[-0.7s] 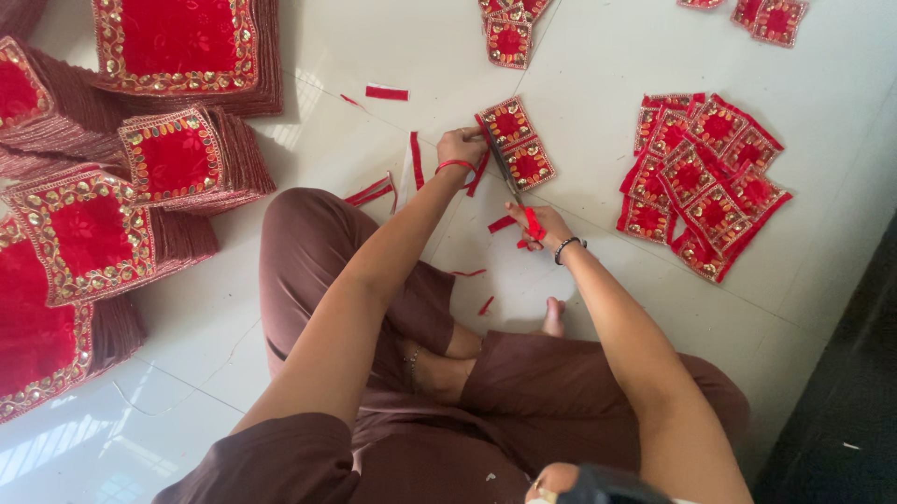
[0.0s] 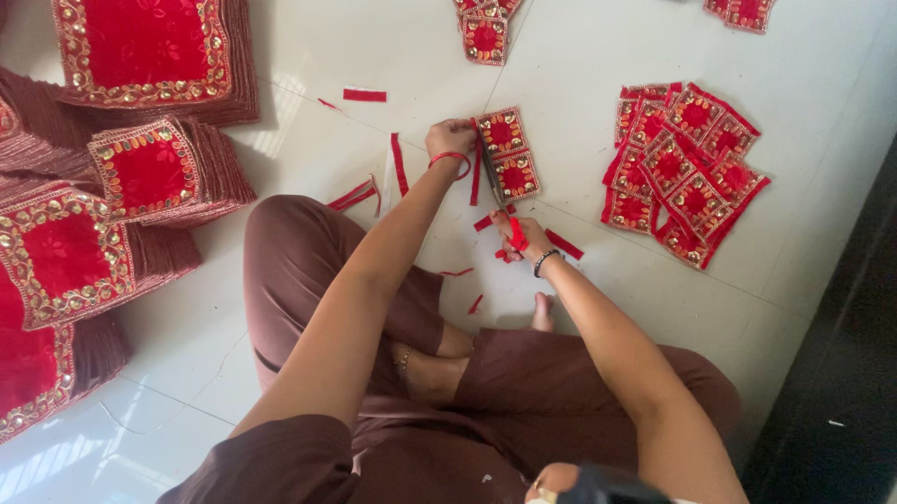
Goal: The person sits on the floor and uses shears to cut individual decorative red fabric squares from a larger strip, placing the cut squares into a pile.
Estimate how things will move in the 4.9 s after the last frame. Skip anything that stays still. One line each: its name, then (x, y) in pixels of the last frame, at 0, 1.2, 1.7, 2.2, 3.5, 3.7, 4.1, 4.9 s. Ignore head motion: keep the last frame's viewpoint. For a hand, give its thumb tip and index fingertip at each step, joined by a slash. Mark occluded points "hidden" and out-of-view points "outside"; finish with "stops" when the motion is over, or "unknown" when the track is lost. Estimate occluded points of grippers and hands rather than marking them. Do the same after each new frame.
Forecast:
shears with red-wrapped handles: (502, 204) (504, 198) (504, 182) (494, 187) (513, 226) (512, 228) (508, 209) (491, 203)
two-square embroidered red fabric strip: (507, 154) (515, 156) (519, 148) (507, 151) (523, 143) (525, 139) (518, 126) (501, 131)
thin red fabric edge trimming: (476, 171) (481, 172) (480, 170) (471, 178) (424, 146) stops
left hand: (473, 131)/(472, 125) (478, 135)/(477, 127) (475, 130)/(477, 121) (465, 134)/(465, 128) (493, 169)/(511, 141) (488, 148)/(488, 129) (487, 146)/(477, 133) (490, 140)/(500, 147)
right hand: (493, 213)/(507, 237) (492, 202)/(505, 226) (494, 191)/(511, 215) (488, 190)/(504, 221) (517, 236)/(502, 265) (514, 236)/(499, 264) (509, 213)/(498, 243) (494, 208)/(481, 239)

